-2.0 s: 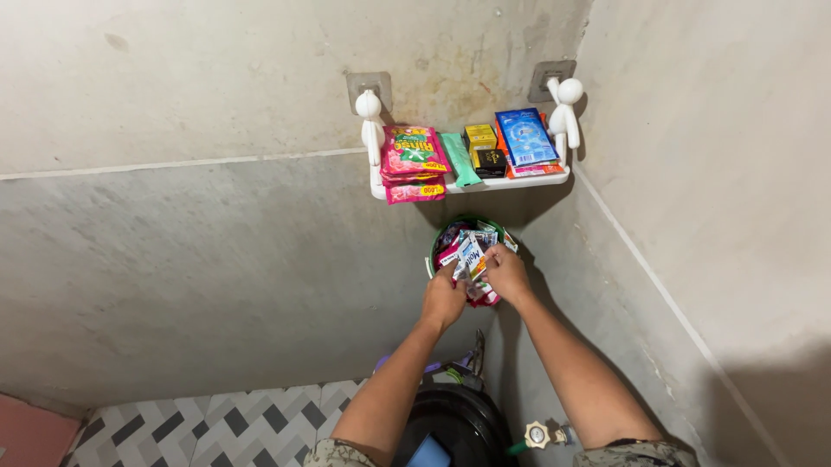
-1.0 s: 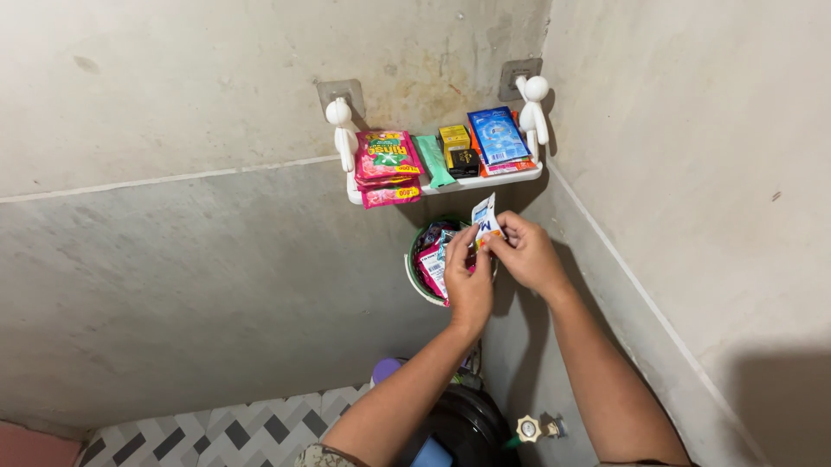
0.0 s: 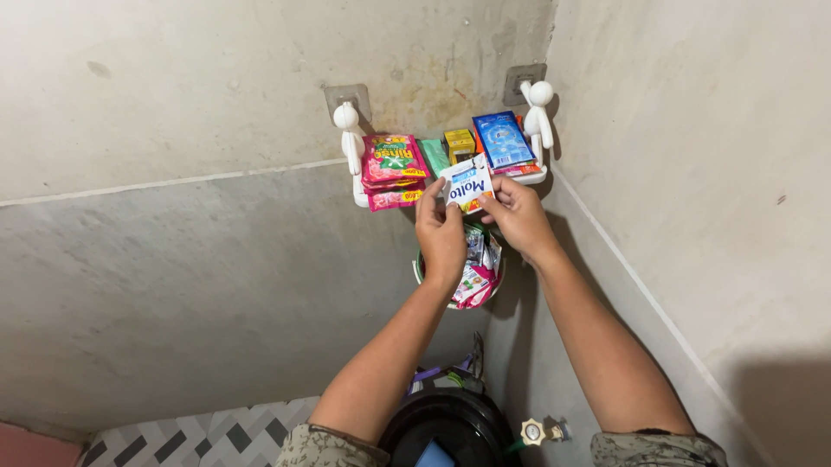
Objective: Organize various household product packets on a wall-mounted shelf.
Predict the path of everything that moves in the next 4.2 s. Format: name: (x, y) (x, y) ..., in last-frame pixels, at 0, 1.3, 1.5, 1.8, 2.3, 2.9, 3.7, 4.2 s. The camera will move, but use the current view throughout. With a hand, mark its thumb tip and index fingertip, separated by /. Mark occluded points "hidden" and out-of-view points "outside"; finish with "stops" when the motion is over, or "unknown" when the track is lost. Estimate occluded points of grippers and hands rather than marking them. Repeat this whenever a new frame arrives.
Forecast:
white Molto sachet: (467, 184) (457, 274) (456, 277) (462, 270) stops
light blue sachet with barcode: (504, 139) (504, 139) (504, 139) (504, 139) (504, 139) (498, 127) (496, 125) (474, 94)
left hand: (453, 204)/(443, 180) (442, 275)/(438, 268) (443, 278)/(439, 273) (454, 261)/(449, 250) (489, 185)/(478, 166) (481, 186)/(471, 169) (477, 189)/(469, 173) (443, 190)/(435, 170)
right hand: (480, 197)/(475, 193) (473, 286)/(472, 266) (472, 288)/(471, 266) (486, 245)/(486, 239) (508, 160)/(516, 133) (515, 150)/(512, 141) (516, 136)/(510, 113) (506, 109)/(500, 92)

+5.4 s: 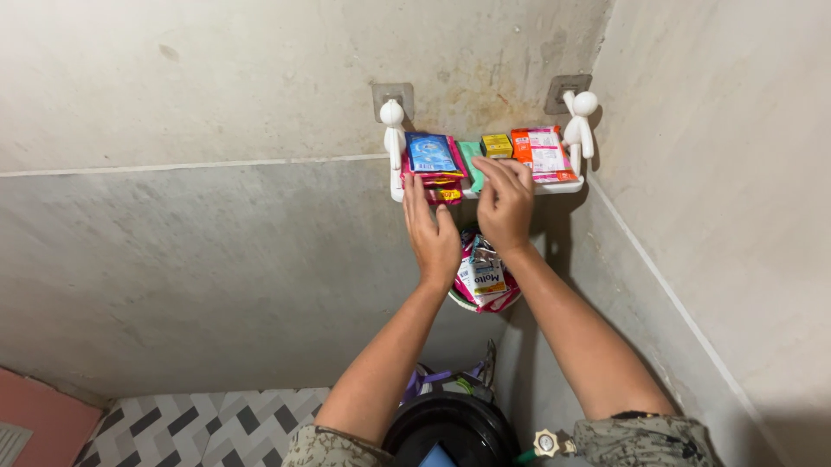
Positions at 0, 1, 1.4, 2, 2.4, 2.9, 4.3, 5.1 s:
white Molto sachet: (487, 276) (494, 288) (496, 289) (499, 286) (523, 252) (555, 160) (527, 153) (527, 153)
dark blue Molto sachet: hidden (500, 260) (500, 260) (500, 260) (500, 260) (500, 260) (500, 260) (479, 275)
left hand: (441, 207)/(415, 174) (491, 304)/(482, 291) (491, 305)/(480, 290) (485, 303)/(475, 291) (512, 276)/(507, 258) (540, 185)/(540, 167) (478, 243)/(477, 211) (468, 290)/(461, 266)
right hand: (484, 179)/(472, 160) (500, 306)/(506, 286) (503, 301)/(509, 281) (516, 292)/(515, 285) (548, 259)/(540, 252) (577, 172)/(579, 162) (518, 251)/(516, 236) (485, 294)/(491, 260)

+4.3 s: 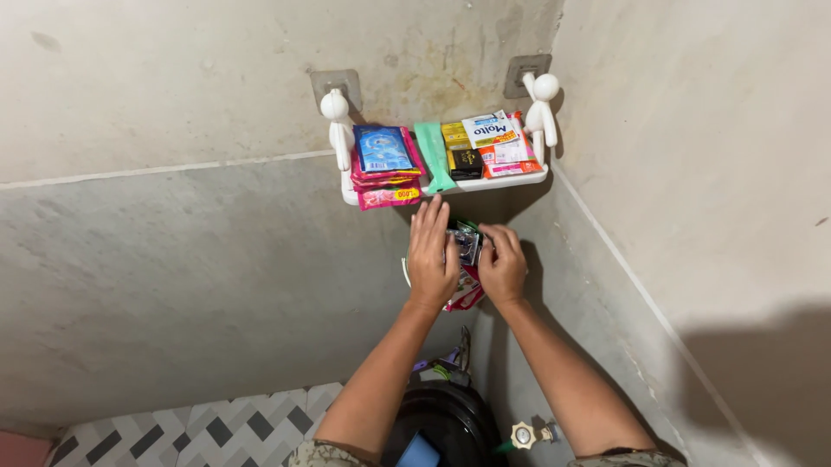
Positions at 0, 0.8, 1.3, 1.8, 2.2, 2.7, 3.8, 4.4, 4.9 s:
dark blue Molto sachet: (466, 246) (452, 263) (458, 271) (453, 277) (463, 267) (470, 261) (510, 92) (506, 109) (496, 135)
left hand: (448, 236)/(445, 203) (443, 281)/(433, 257) (444, 282)/(435, 261) (444, 283)/(434, 262) (450, 280)/(436, 255) (453, 269)/(452, 250) (498, 129)/(485, 93) (492, 129)/(489, 126) (481, 147)/(472, 113)
right hand: (490, 239)/(486, 224) (460, 282)/(463, 246) (468, 283)/(467, 267) (466, 278)/(462, 270) (475, 274)/(469, 271) (488, 277)/(487, 263) (539, 119)/(532, 97) (529, 131)/(532, 119) (519, 167)/(525, 145)

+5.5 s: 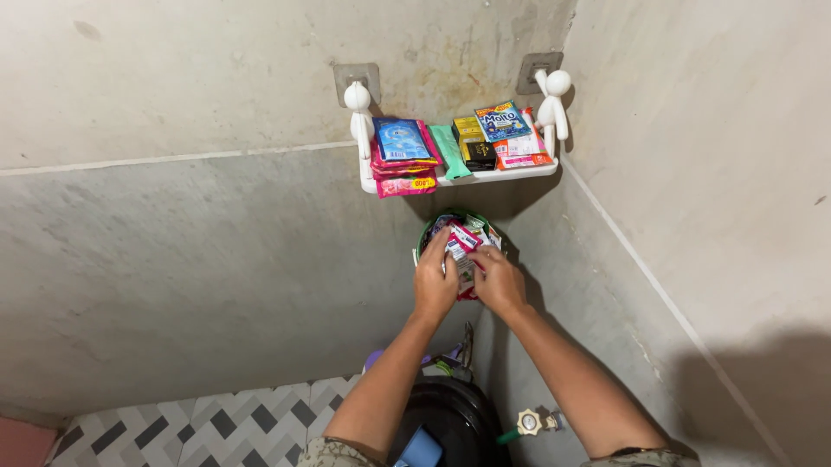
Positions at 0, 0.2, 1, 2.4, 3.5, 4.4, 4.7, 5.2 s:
pink Rinso packet: (461, 270) (461, 270) (459, 267) (462, 229) (401, 123) (402, 145) stops
left hand: (448, 254)/(448, 228) (444, 275)/(439, 253) (438, 284)/(431, 261) (439, 245)/(435, 233) (390, 157)/(380, 135) (452, 271)/(446, 242) (445, 287)/(438, 267) (444, 291)/(437, 271)
right hand: (476, 263)/(470, 251) (477, 293)/(466, 275) (477, 256)/(473, 255) (480, 257)/(477, 253) (424, 127)/(423, 120) (483, 252)/(481, 239) (463, 297)/(469, 275) (455, 296)/(467, 279)

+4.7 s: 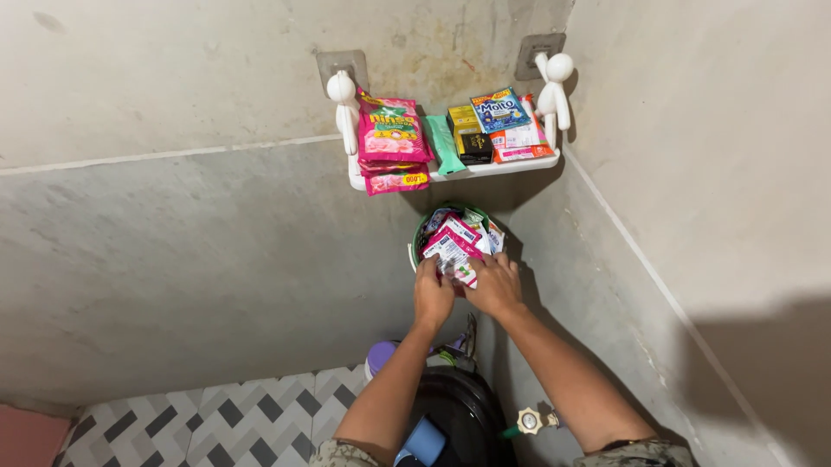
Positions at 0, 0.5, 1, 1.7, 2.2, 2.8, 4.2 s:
second pink Rinso packet: (453, 258) (450, 251) (454, 249) (449, 245) (440, 255) (441, 268) (370, 160)
left hand: (444, 275)/(436, 254) (443, 279)/(436, 258) (443, 280)/(436, 260) (449, 288)/(440, 268) (445, 289)/(437, 268) (456, 273)/(443, 261) (381, 175)/(365, 137)
right hand: (463, 285)/(469, 262) (455, 284)/(467, 265) (459, 278)/(471, 266) (462, 286)/(472, 261) (470, 277)/(475, 268) (491, 254)/(482, 254) (425, 165)/(426, 137)

